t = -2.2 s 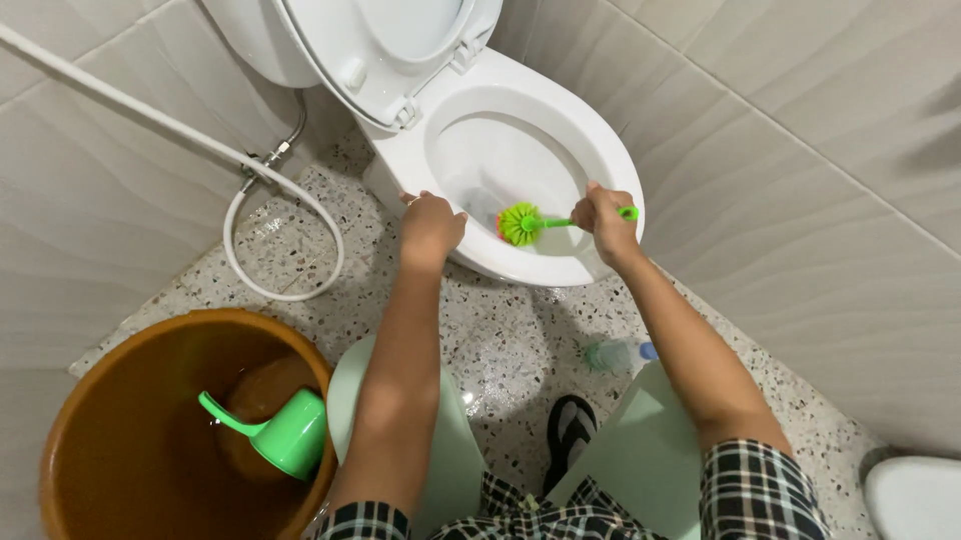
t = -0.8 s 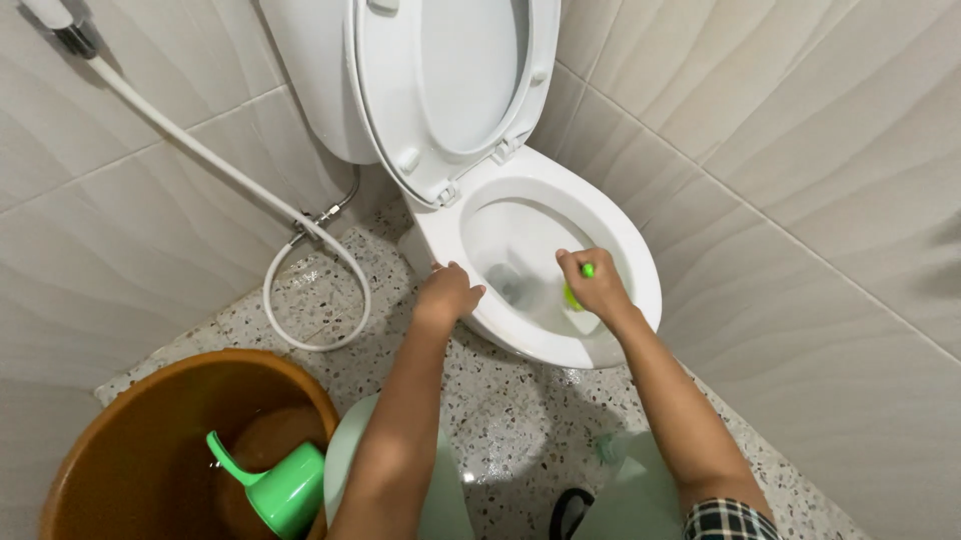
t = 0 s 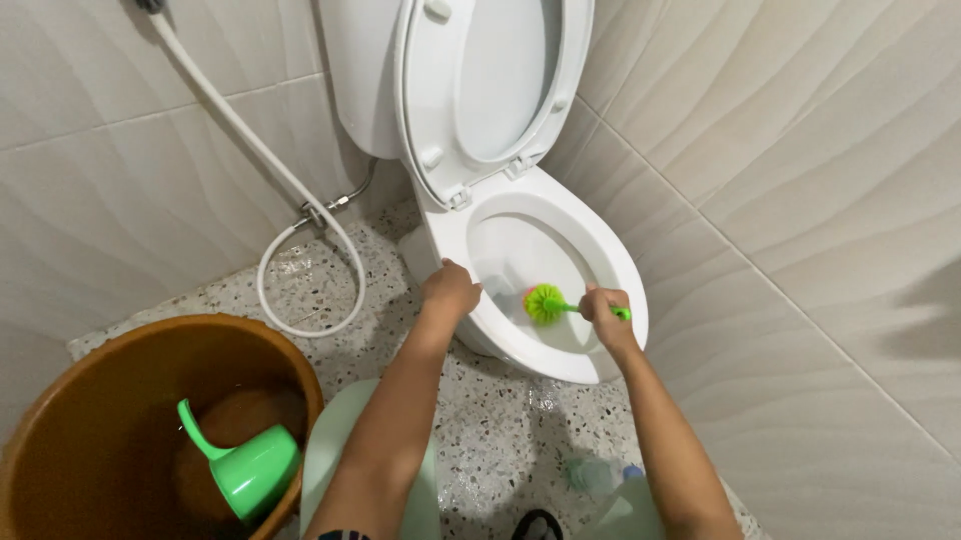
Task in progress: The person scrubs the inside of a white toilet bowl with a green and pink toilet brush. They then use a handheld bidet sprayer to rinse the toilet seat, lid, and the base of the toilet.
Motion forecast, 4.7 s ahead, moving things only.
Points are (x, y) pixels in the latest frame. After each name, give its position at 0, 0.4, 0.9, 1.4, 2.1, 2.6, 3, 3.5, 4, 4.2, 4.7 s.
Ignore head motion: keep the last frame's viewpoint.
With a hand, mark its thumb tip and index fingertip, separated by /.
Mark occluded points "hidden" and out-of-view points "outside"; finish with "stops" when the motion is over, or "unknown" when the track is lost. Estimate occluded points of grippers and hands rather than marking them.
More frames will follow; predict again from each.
green and pink toilet brush: (566, 307) (556, 306) (534, 293) (567, 301) (590, 330) (603, 328) (652, 344) (689, 329) (673, 328) stops
white handheld bidet sprayer: hidden hidden hidden hidden outside outside (583, 284) (602, 330) (599, 308) (578, 275) (563, 285)
left hand: (479, 286)/(442, 262) (478, 287)/(459, 289) (487, 284)/(471, 286) (487, 267)/(465, 269) outside outside (601, 325)/(573, 293) (617, 355)/(594, 346) (614, 332)/(597, 321) (597, 298)/(578, 296) (579, 310)/(558, 307)
right hand: (592, 286)/(598, 314) (596, 266)/(602, 293) (602, 266)/(605, 297) (622, 263)/(630, 295) (662, 295)/(661, 326) (670, 298)/(669, 335) (750, 321)/(731, 361) (807, 325)/(775, 364) (785, 320)/(761, 358) (778, 319)/(756, 358) (777, 319)/(745, 356)

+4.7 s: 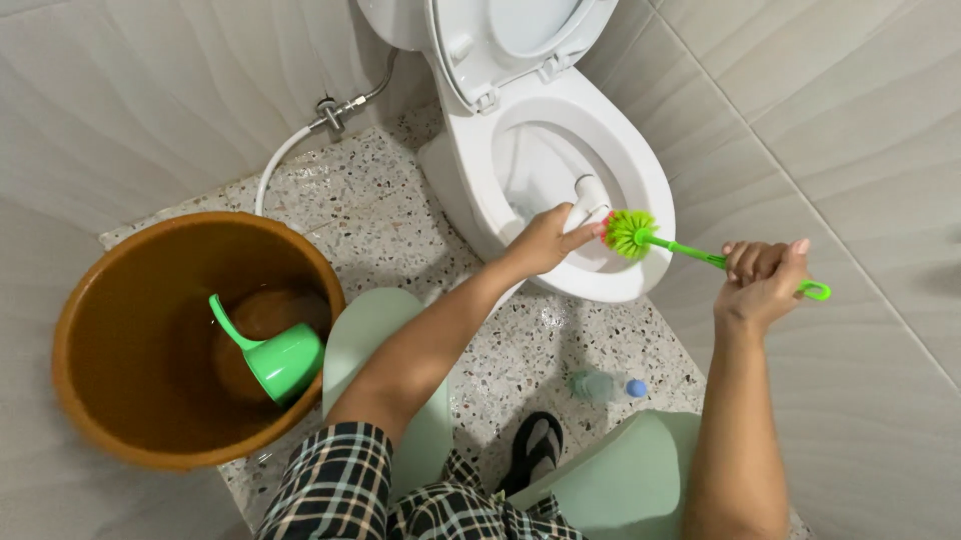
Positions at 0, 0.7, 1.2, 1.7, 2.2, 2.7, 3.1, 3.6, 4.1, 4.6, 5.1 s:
green and pink toilet brush: (691, 252) (742, 242) (752, 249) (751, 251) (752, 252) (752, 254) (749, 254) (745, 248) (735, 251) (737, 259) (733, 259)
white handheld bidet sprayer: (586, 204) (629, 238) (645, 282) (621, 255) (571, 213) (517, 180) (517, 129) (494, 85) (584, 233) (632, 294) (596, 309)
left hand: (600, 229)/(577, 228) (639, 266)/(615, 258) (653, 312)/(636, 296) (632, 278)/(618, 282) (588, 195)/(563, 224) (548, 164)/(510, 191) (548, 115)/(506, 148) (520, 72)/(482, 110) (602, 240)/(561, 246) (630, 319)/(622, 300) (596, 334)/(587, 317)
right hand: (812, 244)/(770, 283) (896, 278)/(830, 297) (900, 273)/(837, 295) (896, 269)/(833, 291) (886, 267)/(824, 287) (883, 260)/(819, 279) (878, 257)/(810, 276) (873, 252)/(810, 271) (861, 261)/(800, 277) (847, 273)/(796, 281) (840, 275)/(789, 286)

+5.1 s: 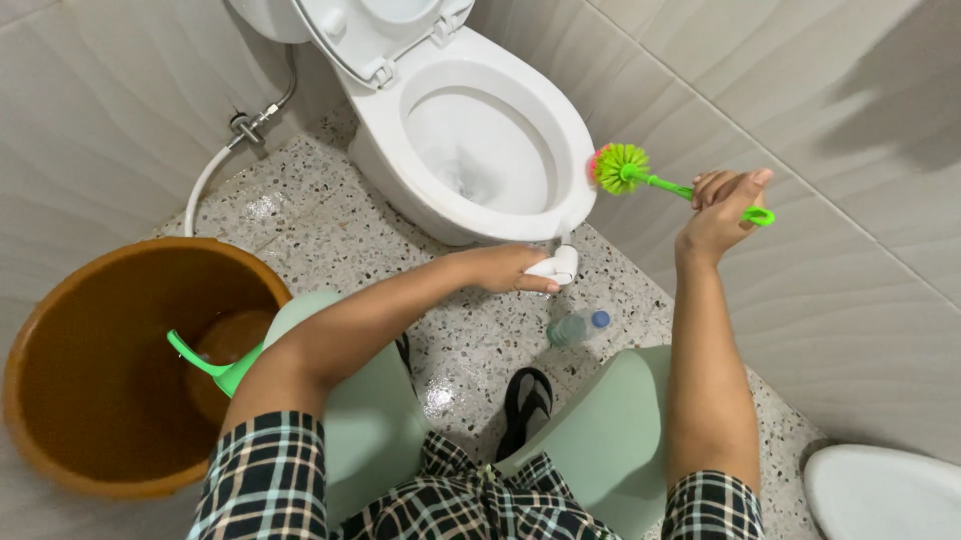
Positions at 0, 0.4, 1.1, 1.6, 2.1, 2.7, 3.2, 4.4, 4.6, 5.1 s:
green and pink toilet brush: (668, 185) (668, 186) (661, 188) (661, 184) (656, 181) (635, 167) (452, 99) (522, 295) (522, 329) (549, 348)
white handheld bidet sprayer: (551, 267) (511, 245) (479, 126) (412, 91) outside outside (316, 71) (395, 112) (401, 120) (348, 107)
white toilet seat: (387, 21) (387, 21) (387, 21) (387, 21) (387, 21) (387, 21) outside (517, 112) (509, 135) (490, 154)
left hand: (554, 291)/(546, 277) (520, 269)/(507, 257) (495, 155)/(472, 147) (435, 114)/(413, 108) outside (485, 25)/outside (340, 100)/(335, 73) (413, 153)/(405, 125) (422, 158)/(411, 133) (363, 138)/(360, 115)
right hand: (771, 175)/(728, 199) (769, 173)/(726, 197) (762, 171)/(718, 196) (750, 170)/(710, 195) (735, 161)/(695, 186) (704, 142)/(672, 171) outside (538, 175)/(541, 187) (533, 219)/(535, 231) (521, 244)/(523, 266)

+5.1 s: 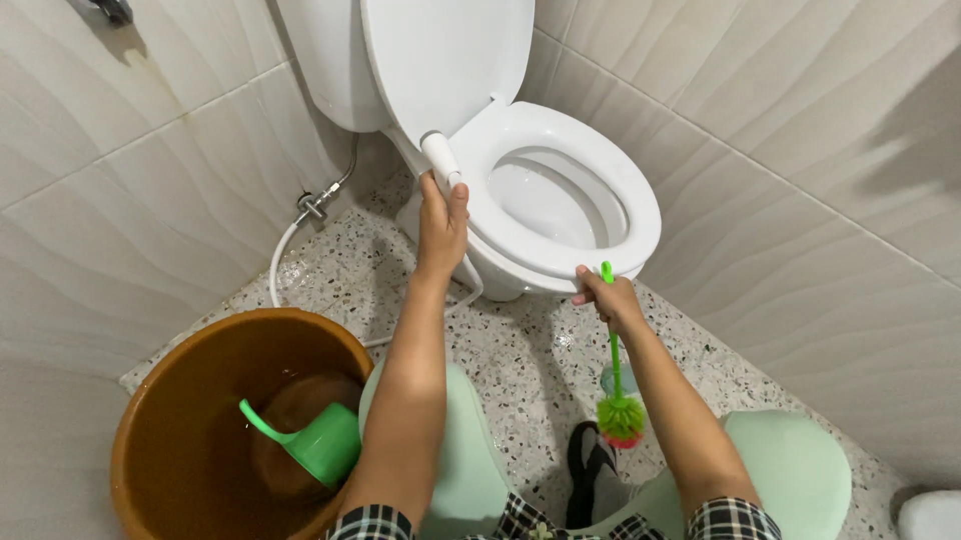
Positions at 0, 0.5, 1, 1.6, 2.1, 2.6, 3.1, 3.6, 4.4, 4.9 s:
green and pink toilet brush: (616, 364) (618, 365) (658, 314) (747, 277) (745, 278) (732, 284) (698, 276) (656, 282) (508, 99) (496, 48)
white handheld bidet sprayer: (443, 162) (429, 173) (430, 184) (541, 173) (609, 218) (596, 267) (450, 203) (406, 43) (411, 162) (395, 147)
left hand: (461, 185)/(447, 167) (414, 185)/(444, 196) (419, 182)/(437, 194) (535, 178)/(537, 203) (607, 222)/(591, 241) (595, 269)/(576, 288) (449, 197)/(446, 214) (404, 69)/(394, 87) (406, 180)/(423, 173) (390, 154)/(409, 167)
right hand: (580, 270)/(582, 290) (582, 270)/(581, 292) (638, 225)/(632, 245) (816, 172)/(792, 198) (798, 178)/(779, 205) (781, 181)/(762, 205) (735, 171)/(719, 197) (711, 179)/(671, 216) (557, 126)/(548, 131) (499, 116)/(503, 84)

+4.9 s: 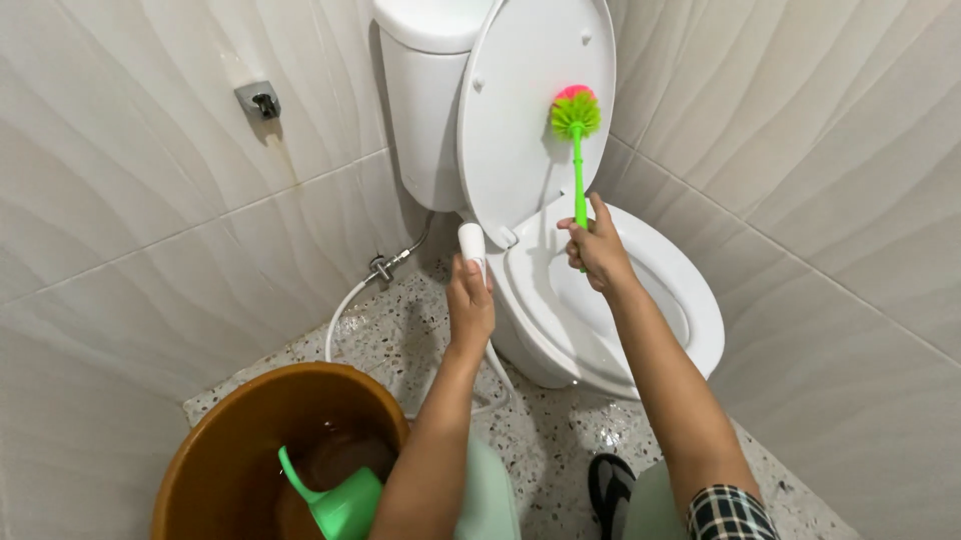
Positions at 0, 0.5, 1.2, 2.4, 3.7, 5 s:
green and pink toilet brush: (578, 168) (578, 154) (538, 116) (564, 82) (512, 179) (558, 176)
left hand: (470, 260)/(483, 268) (474, 251)/(485, 264) (497, 246)/(453, 223) (497, 260)/(472, 229) (493, 265)/(468, 230) (493, 272)/(471, 236)
right hand: (572, 227)/(580, 199) (561, 212)/(554, 235) (549, 192)/(547, 224) (566, 155)/(562, 190) (537, 247)/(545, 278) (569, 231)/(564, 262)

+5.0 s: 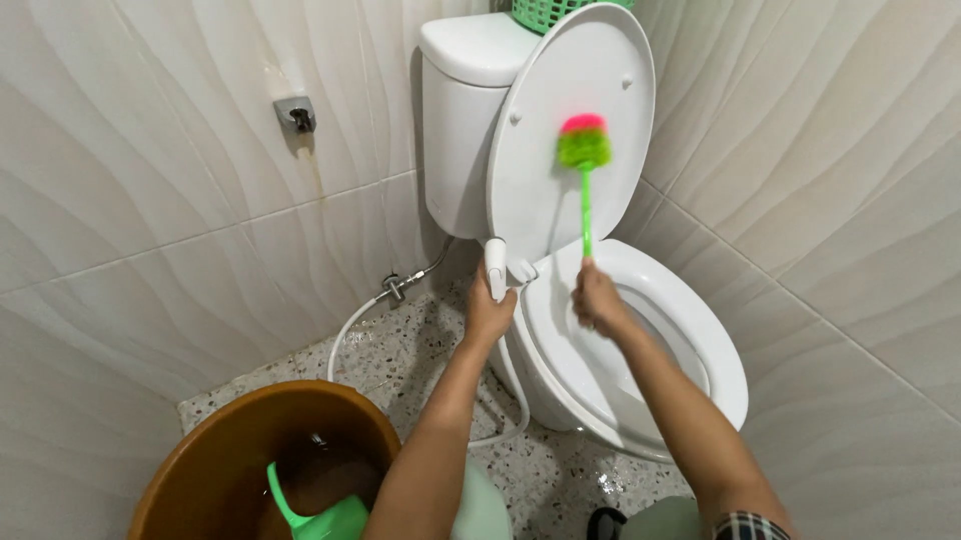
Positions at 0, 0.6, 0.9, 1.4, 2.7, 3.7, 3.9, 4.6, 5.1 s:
green and pink toilet brush: (586, 199) (602, 197) (570, 208) (586, 176) (548, 272) (540, 255) (544, 232) (548, 261) (554, 222)
right hand: (592, 255)/(585, 287) (592, 232)/(577, 258) (568, 261)/(555, 288) (580, 225)/(566, 252) (547, 307)/(531, 338) (560, 316)/(567, 348) (562, 300)/(569, 329) (576, 317)/(584, 346) (573, 280)/(580, 304)

